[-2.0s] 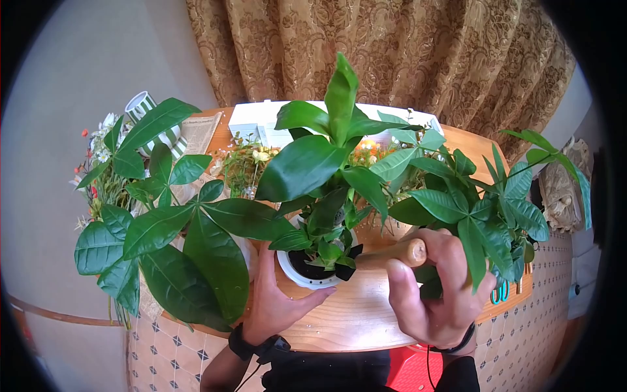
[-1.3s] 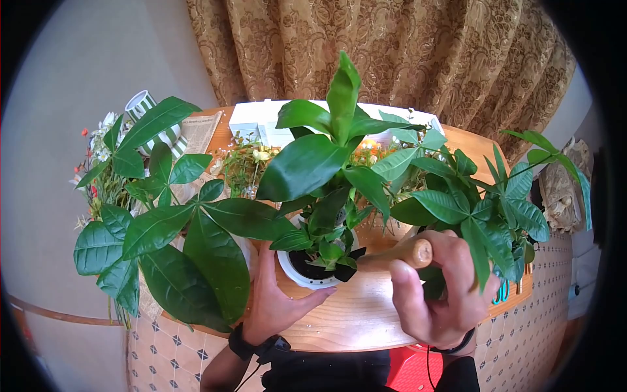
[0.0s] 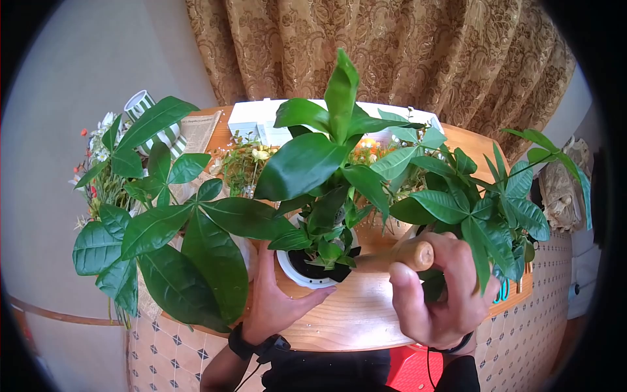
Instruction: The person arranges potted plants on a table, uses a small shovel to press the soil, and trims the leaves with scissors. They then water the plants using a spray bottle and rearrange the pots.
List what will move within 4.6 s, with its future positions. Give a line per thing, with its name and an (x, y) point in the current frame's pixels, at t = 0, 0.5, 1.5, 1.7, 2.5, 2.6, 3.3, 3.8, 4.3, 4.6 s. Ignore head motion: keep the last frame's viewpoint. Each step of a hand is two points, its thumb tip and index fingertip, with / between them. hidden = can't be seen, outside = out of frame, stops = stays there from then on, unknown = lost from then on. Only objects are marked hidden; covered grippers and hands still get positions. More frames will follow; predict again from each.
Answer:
right hand: (384, 265)/(415, 242) (387, 259)/(416, 238) (389, 256)/(418, 231) (388, 256)/(415, 230) (387, 260)/(412, 236) (391, 259)/(411, 240) (392, 258)/(415, 234) (390, 257)/(419, 230) (387, 258)/(413, 232) (386, 263)/(412, 238)

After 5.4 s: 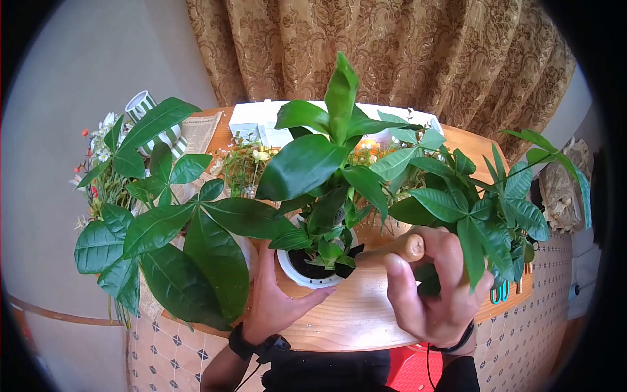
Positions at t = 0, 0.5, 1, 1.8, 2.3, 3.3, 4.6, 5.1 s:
right hand: (388, 261)/(411, 240) (388, 257)/(410, 232) (392, 256)/(423, 228) (392, 254)/(421, 219) (390, 252)/(416, 222) (390, 256)/(409, 229) (402, 255)/(418, 234) (392, 254)/(415, 219)

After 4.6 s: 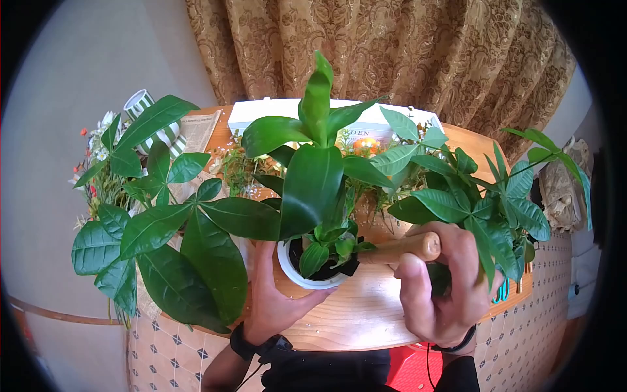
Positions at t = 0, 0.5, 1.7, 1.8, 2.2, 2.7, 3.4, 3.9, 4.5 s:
right hand: (404, 255)/(420, 234) (393, 254)/(417, 218) (399, 250)/(421, 226) (397, 249)/(420, 224) (411, 246)/(423, 223) (394, 249)/(415, 218) (391, 249)/(411, 213) (391, 251)/(413, 227) (398, 248)/(418, 224)

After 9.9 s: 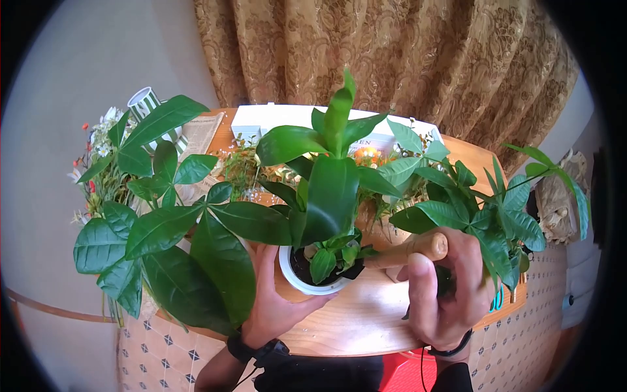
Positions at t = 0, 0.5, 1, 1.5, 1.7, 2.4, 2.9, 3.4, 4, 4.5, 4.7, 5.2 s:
right hand: (398, 259)/(421, 235) (413, 255)/(430, 239) (404, 262)/(421, 243) (406, 260)/(423, 244) (399, 259)/(419, 245) (400, 261)/(422, 246) (395, 260)/(414, 244) (396, 261)/(415, 242) (399, 263)/(418, 243) (404, 259)/(423, 240) (396, 262)/(415, 241) (406, 256)/(422, 238)

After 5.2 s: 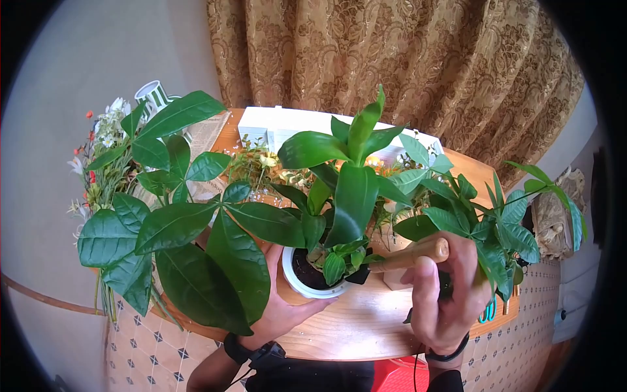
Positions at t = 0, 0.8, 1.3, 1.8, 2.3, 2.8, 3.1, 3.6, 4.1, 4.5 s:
small shovel with wooden handle: (398, 260) (396, 262) (398, 264) (394, 264) (396, 262) (396, 265) (398, 265) (388, 283) (399, 277) (391, 279)
right hand: (409, 261)/(425, 245) (408, 263)/(424, 247) (407, 268)/(426, 245) (404, 267)/(420, 243) (407, 264)/(423, 245) (405, 265)/(423, 249) (422, 264)/(432, 245) (408, 284)/(430, 258) (412, 278)/(431, 260) (393, 285)/(427, 263)

